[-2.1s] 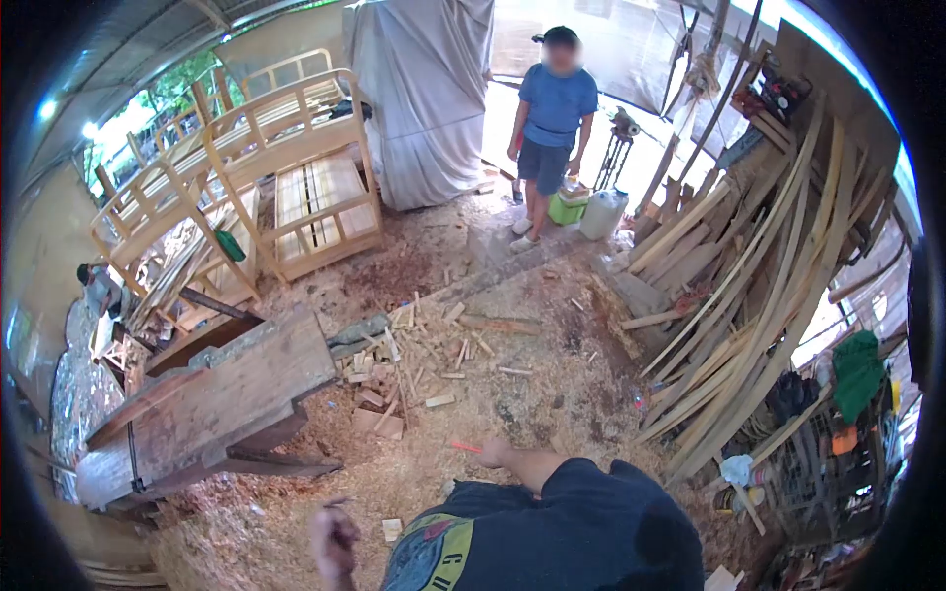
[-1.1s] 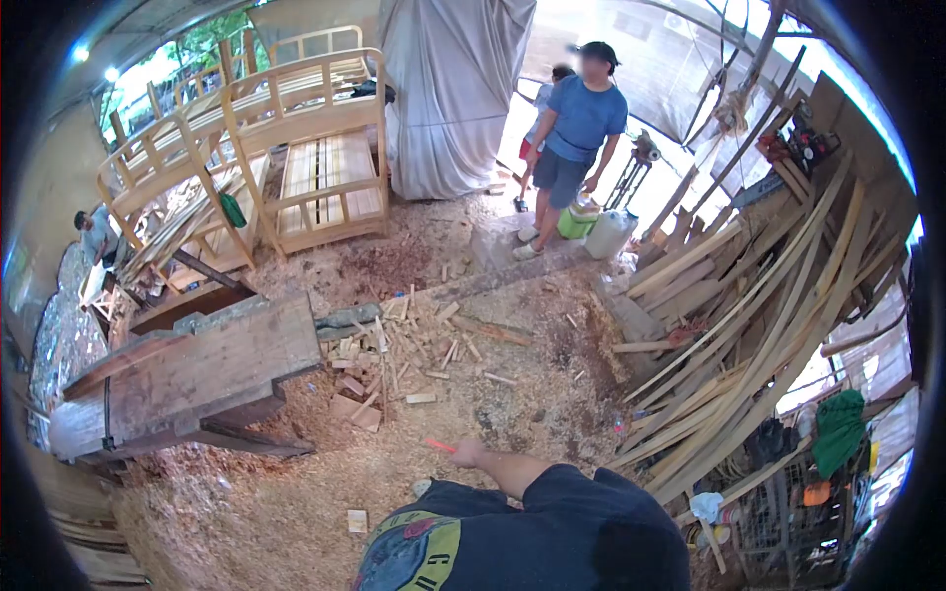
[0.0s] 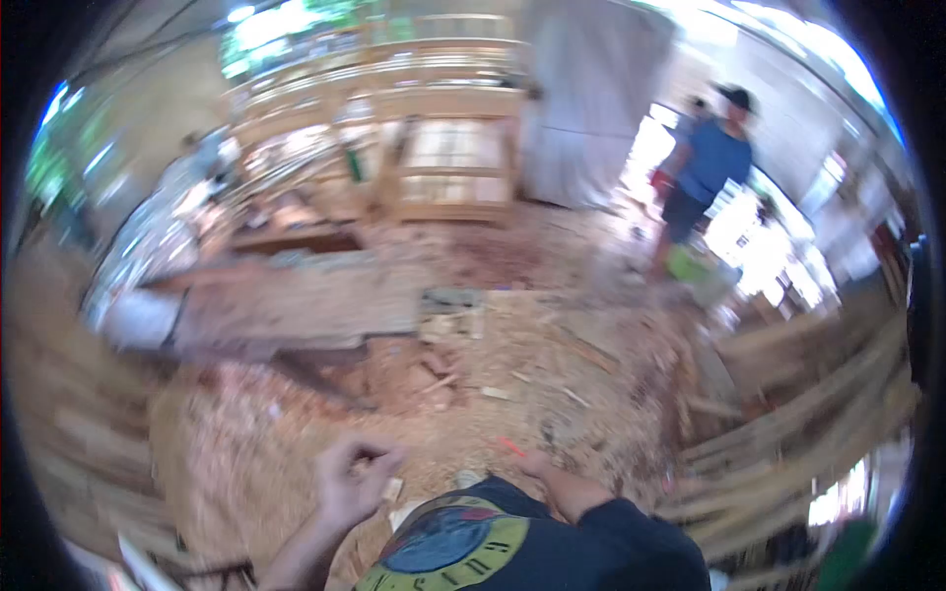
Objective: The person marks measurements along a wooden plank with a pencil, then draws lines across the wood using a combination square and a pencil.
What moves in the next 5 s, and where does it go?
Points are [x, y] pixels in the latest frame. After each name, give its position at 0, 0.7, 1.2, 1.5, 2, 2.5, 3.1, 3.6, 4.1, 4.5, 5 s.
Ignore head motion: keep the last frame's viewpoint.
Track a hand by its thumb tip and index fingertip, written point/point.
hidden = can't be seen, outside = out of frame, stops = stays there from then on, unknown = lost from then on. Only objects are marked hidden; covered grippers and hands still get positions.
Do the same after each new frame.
red carpenter pencil: [510, 446] [496, 431] [429, 437] [385, 448] [346, 447] [291, 429] [267, 398] [232, 425] [200, 464] [196, 463] [164, 479]
left hand: [391, 455]/[384, 452] [383, 509]/[381, 516] [349, 539]/[349, 543] [338, 559]/[336, 560] [312, 569]/[310, 571] [255, 534]/[258, 536] [204, 500]/[208, 502] [181, 550]/[181, 547] outside outside outside
right hand: [512, 463]/[521, 467] [506, 455]/[511, 449] [442, 456]/[448, 454] [394, 466]/[403, 465] [357, 460]/[366, 462] [297, 439]/[309, 439] [273, 408]/[278, 410] [251, 440]/[250, 430] [209, 469]/[214, 466] [208, 469]/[210, 464] [170, 480]/[172, 476]

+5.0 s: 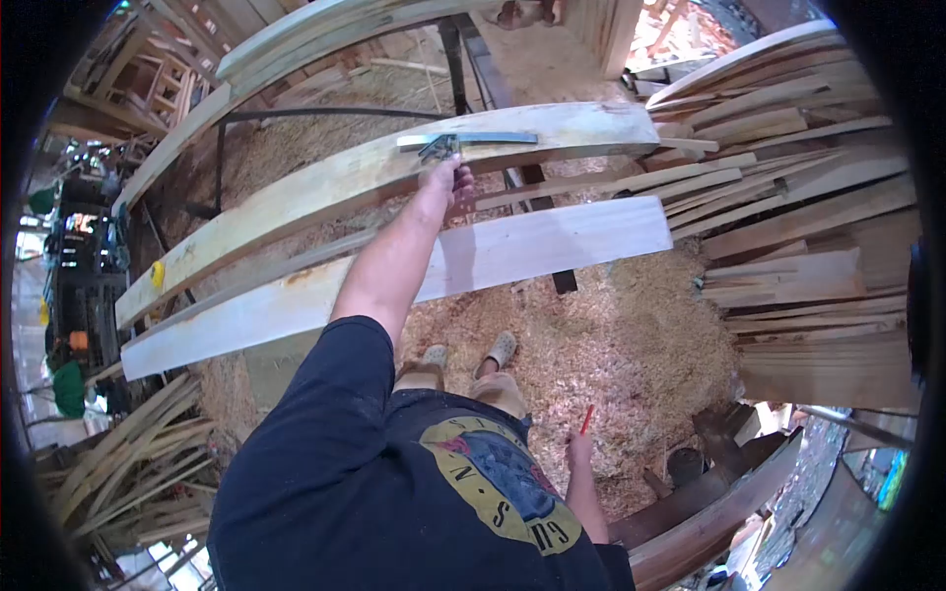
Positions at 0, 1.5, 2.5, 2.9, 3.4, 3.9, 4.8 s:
red carpenter pencil: [587, 421] [412, 347] [415, 342] [414, 342] [439, 311] [410, 300] [400, 272]
metal combination square: [460, 140] [372, 308] stops
left hand: [456, 153]/[461, 163] [352, 346]/[353, 326] [361, 339]/[364, 315] [362, 337]/[374, 310] stops
right hand: [570, 430]/[566, 439] [394, 367]/[395, 360] [397, 361]/[399, 352] [400, 356]/[400, 351] [413, 304]/[413, 308] [390, 298]/[394, 295] [384, 271]/[385, 264]

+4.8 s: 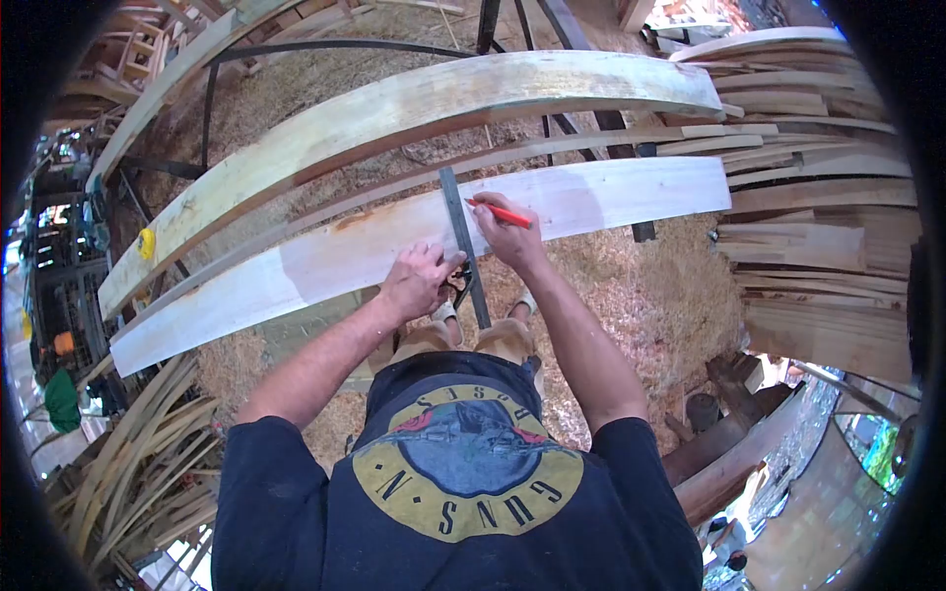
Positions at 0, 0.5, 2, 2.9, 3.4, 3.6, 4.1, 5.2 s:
red carpenter pencil: [500, 211] [493, 204] [529, 304] [529, 305] [526, 305] [526, 305] [523, 304] [466, 230]
metal combination square: [466, 251] [466, 251] [466, 253] [439, 262] stops
left hand: [445, 292]/[462, 257] [445, 293]/[462, 256] [446, 289]/[462, 258] [418, 299]/[428, 272] [418, 298]/[427, 271] stops
right hand: [480, 210]/[479, 201] [473, 198]/[470, 187] [509, 302]/[506, 297] [510, 304]/[508, 300] [508, 305]/[507, 300] [506, 304]/[506, 299] [505, 303]/[503, 299] [449, 225]/[444, 211]

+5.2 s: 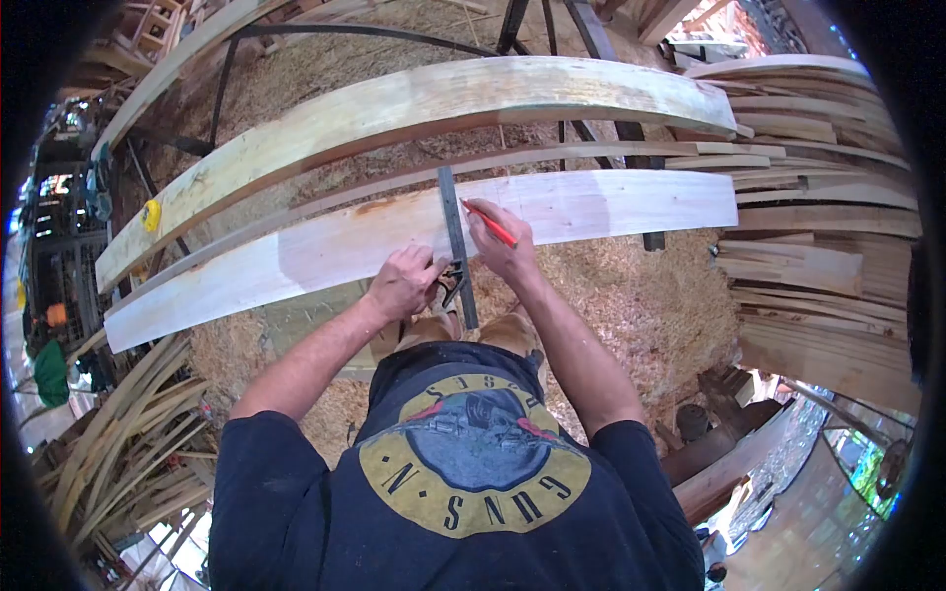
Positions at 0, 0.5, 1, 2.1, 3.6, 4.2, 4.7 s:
red carpenter pencil: [491, 225] [483, 210] [484, 224] [510, 317] [512, 292] [470, 211] [471, 240]
right hand: [474, 218]/[471, 204] [468, 204]/[465, 190] [470, 219]/[466, 206] [493, 313]/[490, 303] [494, 284]/[493, 274] [453, 206]/[452, 192] [456, 233]/[453, 220]

